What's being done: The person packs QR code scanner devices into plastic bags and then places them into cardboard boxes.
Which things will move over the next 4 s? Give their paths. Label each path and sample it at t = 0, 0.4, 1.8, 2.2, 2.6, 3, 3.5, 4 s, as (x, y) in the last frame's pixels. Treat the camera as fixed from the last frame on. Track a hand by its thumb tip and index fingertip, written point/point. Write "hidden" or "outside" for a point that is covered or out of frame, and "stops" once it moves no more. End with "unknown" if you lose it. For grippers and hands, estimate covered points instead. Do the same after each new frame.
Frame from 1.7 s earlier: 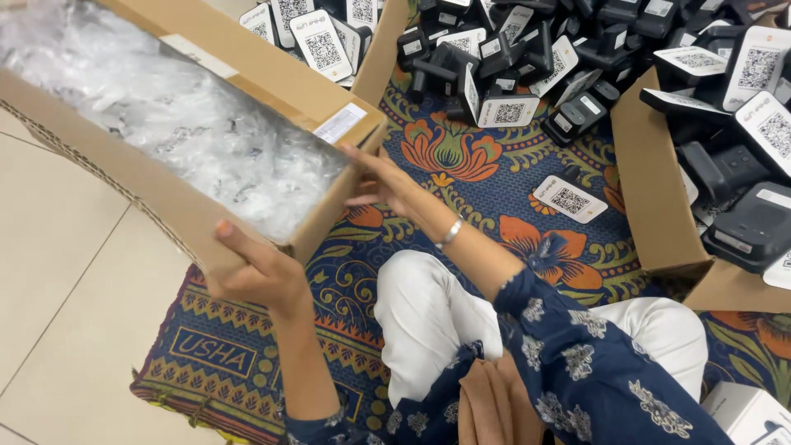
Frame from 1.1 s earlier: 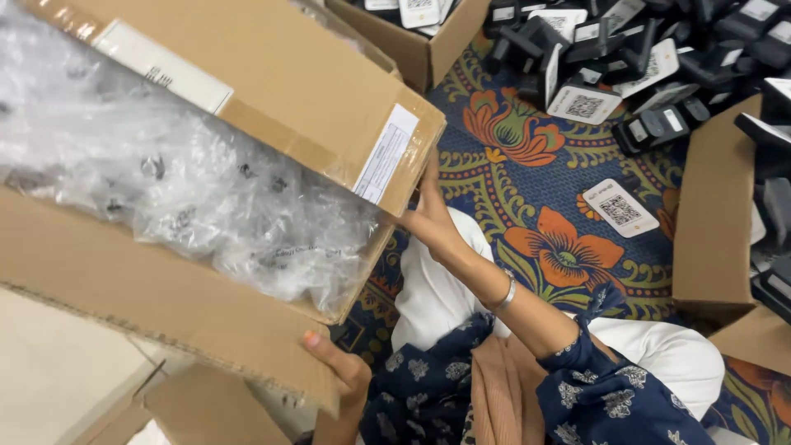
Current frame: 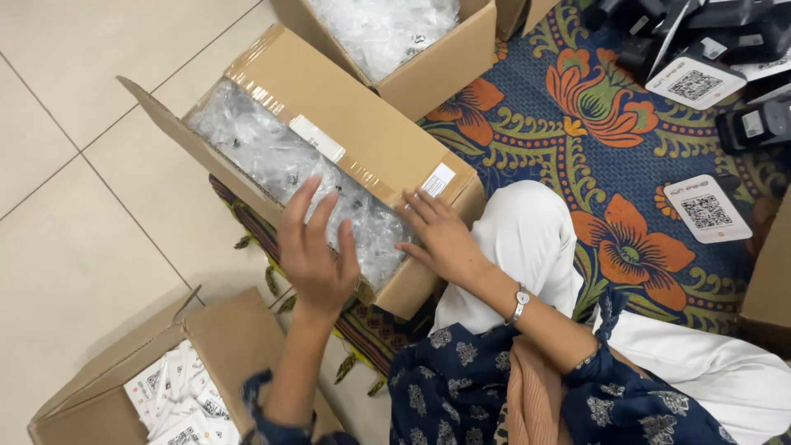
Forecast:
taped cardboard box of plastic bags: (328, 173) (319, 229) stops
open cardboard box of plastic bags: (395, 43) (356, 41) (461, 163) stops
clear plastic bag: hidden hidden (710, 187) (681, 237) (663, 258) (683, 277) (677, 260) (677, 247)
left hand: (344, 218)/(330, 193) (384, 108)/(380, 99) (669, 174)/(663, 177) (626, 209)/(640, 206) (614, 217)/(623, 212) (631, 213)/(634, 226) (625, 201)/(626, 201) (630, 202)/(627, 196)
right hand: (402, 244)/(403, 203) (411, 249)/(434, 171) unknown

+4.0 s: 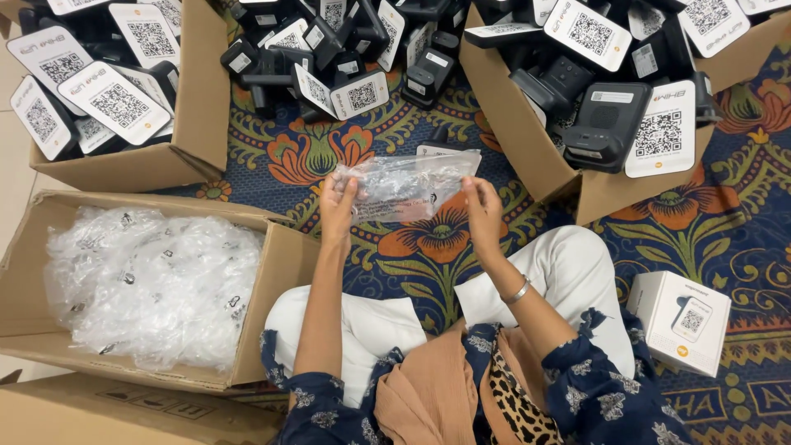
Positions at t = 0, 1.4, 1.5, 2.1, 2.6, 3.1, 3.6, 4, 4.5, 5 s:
clear plastic bag: (408, 187) (426, 218) (429, 218) (385, 199) (382, 193) (382, 198) (413, 211) (419, 209) (399, 209) (424, 217)
black QR code device with white face: (445, 156) (445, 156) (445, 156) (445, 156) (445, 156) (438, 180) (488, 204) (460, 215) (438, 221) (414, 214)
left hand: (354, 179)/(352, 174) (364, 186)/(381, 189) (367, 188)/(380, 194) (364, 183)/(322, 162) (372, 206)/(379, 196) (366, 210)/(371, 187) (388, 204)/(402, 181) (403, 208)/(417, 171) (415, 235)/(435, 201) (450, 258)/(467, 224)
right hand: (466, 182)/(461, 184) (438, 195)/(390, 187) (446, 184)/(394, 180) (451, 179)/(415, 170) (452, 181)/(443, 202) (456, 189)/(463, 180) (512, 224)/(494, 215) (489, 226)/(473, 224) (467, 227)/(458, 225) (456, 219)/(446, 221)

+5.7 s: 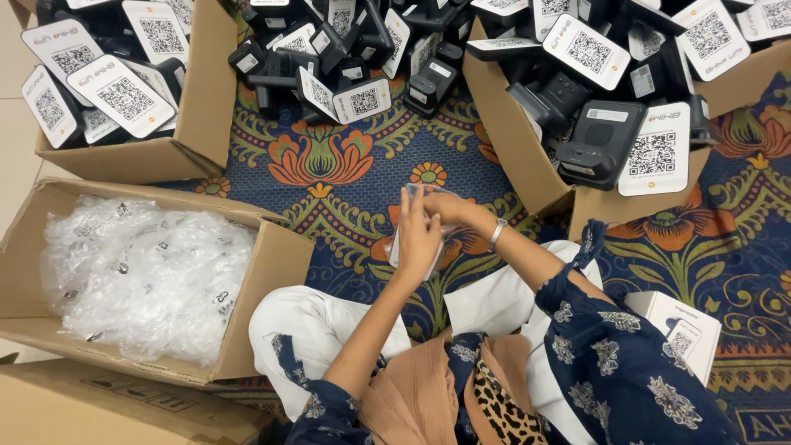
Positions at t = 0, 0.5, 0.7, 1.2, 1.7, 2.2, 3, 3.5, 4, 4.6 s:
clear plastic bag: (418, 229) (417, 240) (419, 237) (421, 198) (428, 206) (426, 220) (429, 223) (412, 197) (413, 212) (398, 217)
black QR code device with white face: (415, 244) (415, 259) (415, 256) (424, 224) (424, 224) (426, 224) (427, 220) (411, 193) (414, 213) (402, 217)
left hand: (436, 216)/(419, 184) (386, 229)/(416, 210) (384, 211)/(393, 206) (380, 186)/(378, 166) (402, 196)/(407, 184) (415, 211)/(416, 202) (432, 215)/(427, 197) (392, 193)/(387, 195) (406, 239)/(402, 226) (417, 222)/(392, 195)
right hand: (423, 223)/(415, 213) (462, 249)/(430, 235) (460, 249)/(452, 235) (474, 176)/(474, 166) (454, 202)/(458, 184) (430, 199)/(427, 179) (429, 201)/(426, 200) (450, 203)/(454, 204) (419, 230)/(428, 210) (434, 233)/(449, 208)

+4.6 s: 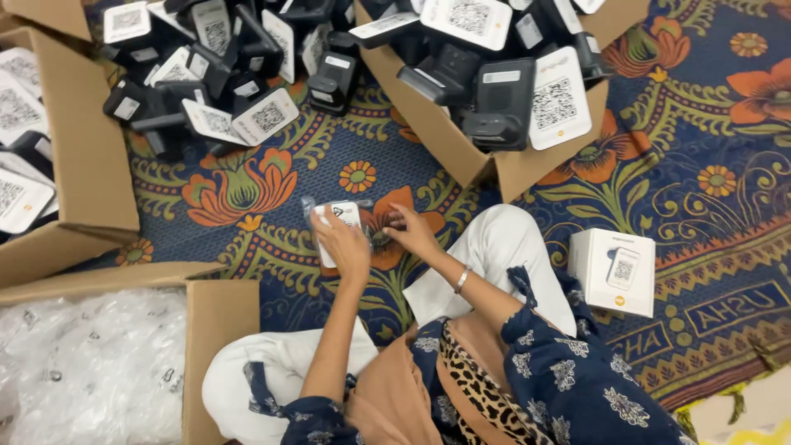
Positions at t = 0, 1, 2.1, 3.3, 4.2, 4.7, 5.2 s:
clear plastic bag: (339, 230) (329, 294) stops
black QR code device with white face: (341, 231) (329, 296) stops
small white product box: (613, 272) (636, 289) hidden hidden hidden hidden hidden
plain open cardboard box: hidden hidden hidden hidden outside outside (137, 54)
left hand: (361, 227)/(326, 208) (586, 280)/(592, 261) (371, 150)/(371, 132) (113, 192)/(79, 176) (84, 219)/(79, 250) (84, 219)/(80, 251) (75, 207)/(53, 218)
right hand: (384, 231)/(391, 201) (596, 278)/(665, 253) (417, 194)/(422, 176) (327, 236)/(285, 204) (16, 9)/outside outside unknown

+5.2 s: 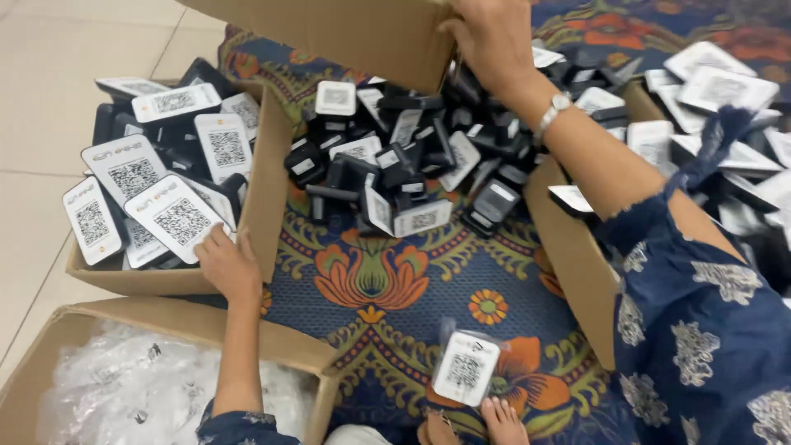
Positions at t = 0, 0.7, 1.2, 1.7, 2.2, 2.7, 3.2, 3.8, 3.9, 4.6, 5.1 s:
clear plastic bag: (467, 363) (467, 363) (467, 363) (467, 363) (467, 363) (483, 377) (464, 348) (698, 374) (767, 389) (748, 350) (733, 359)
black QR code device with white face: (466, 367) (466, 367) (466, 367) (466, 367) (466, 367) (482, 379) (465, 351) (702, 382) (767, 392) (747, 349) (734, 362)
plain open cardboard box: (385, 124) outside outside outside outside (727, 421) stops
left hand: (250, 220)/(228, 224) outside (743, 444)/(753, 412) (667, 442)/(688, 418) (643, 403)/(641, 382) (470, 342)/(463, 324) (451, 345)/(443, 331) (641, 368)/(635, 339) (691, 378)/(689, 349) (712, 378)/(696, 353) (702, 354)/(688, 357)

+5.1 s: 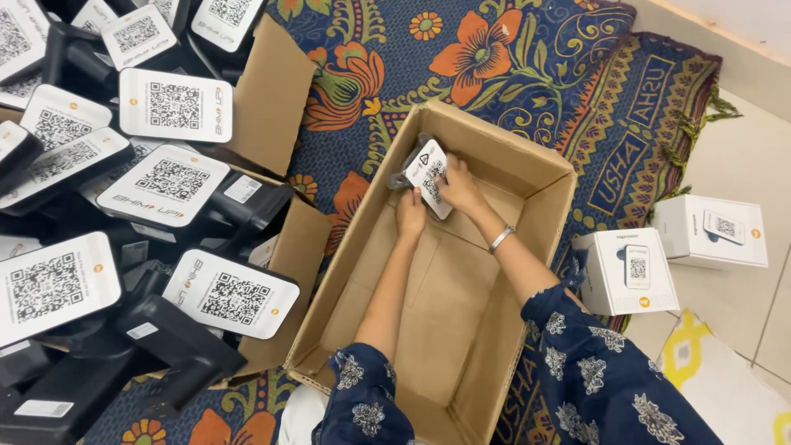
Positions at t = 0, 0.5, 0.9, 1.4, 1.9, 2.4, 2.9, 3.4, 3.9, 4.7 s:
clear plastic bag: (428, 176) (422, 176) (387, 269) stops
black QR code device with white face: (430, 177) (425, 175) (391, 266) stops
left hand: (417, 188)/(419, 196) (393, 222)/(386, 214) outside/(74, 439) outside outside outside outside outside outside outside
right hand: (441, 179)/(449, 161) (421, 206)/(443, 156) outside/(120, 433) outside outside outside outside (200, 424)/(184, 404) outside outside

